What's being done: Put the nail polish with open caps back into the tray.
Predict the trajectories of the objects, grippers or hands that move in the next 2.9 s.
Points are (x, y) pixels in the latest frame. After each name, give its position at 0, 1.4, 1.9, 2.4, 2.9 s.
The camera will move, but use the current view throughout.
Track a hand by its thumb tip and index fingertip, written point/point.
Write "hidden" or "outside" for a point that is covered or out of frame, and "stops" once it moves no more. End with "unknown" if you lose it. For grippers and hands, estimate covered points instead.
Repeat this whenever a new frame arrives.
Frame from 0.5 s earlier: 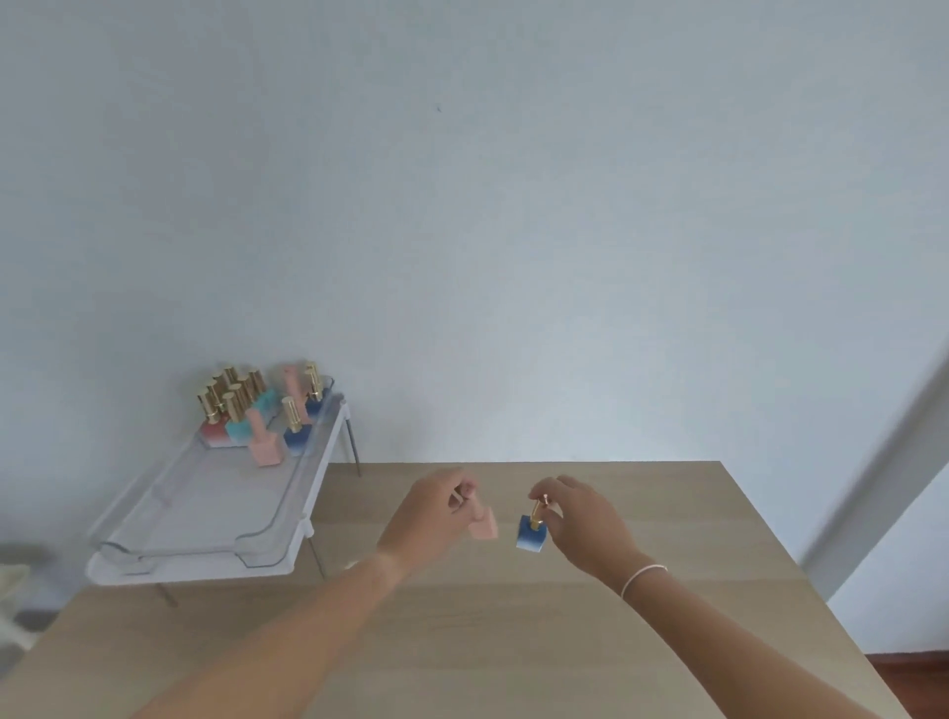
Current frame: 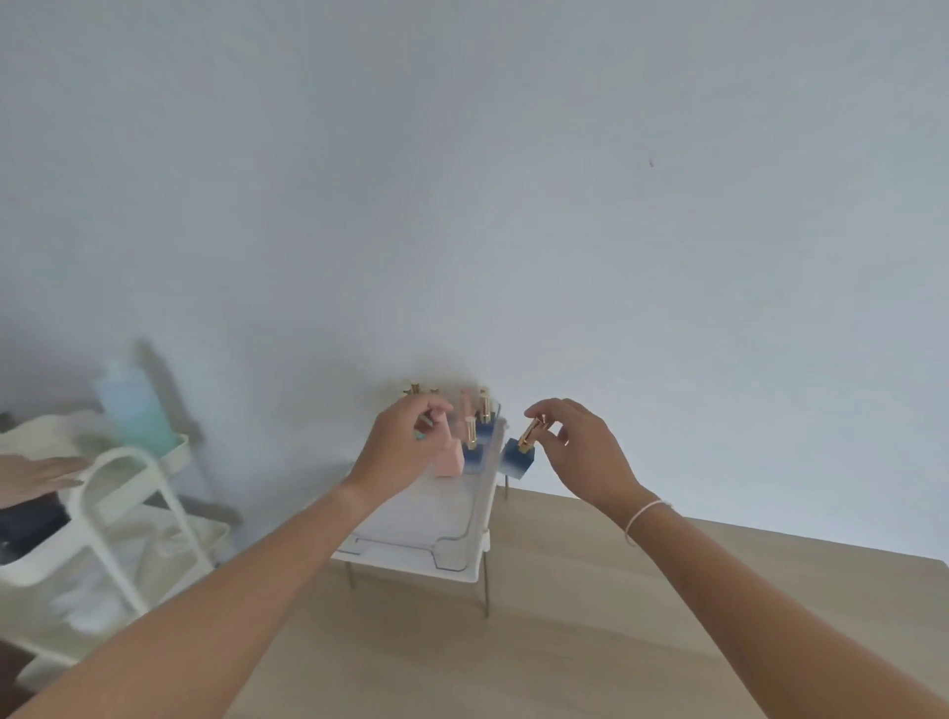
pink nail polish bottle: (446, 451) (428, 465) (433, 457) (447, 448) (453, 440)
blue nail polish bottle with gold cap: (519, 452) (458, 466) (461, 458) (466, 450) (472, 442)
left hand: (438, 425)/(455, 413) (433, 456)/(442, 436) (437, 447)/(448, 423) (447, 433)/(460, 413) (452, 427)/(465, 407)
right hand: (541, 430)/(524, 420) (462, 439)/(455, 430) (467, 434)/(460, 424) (473, 425)/(467, 416) (478, 415)/(474, 408)

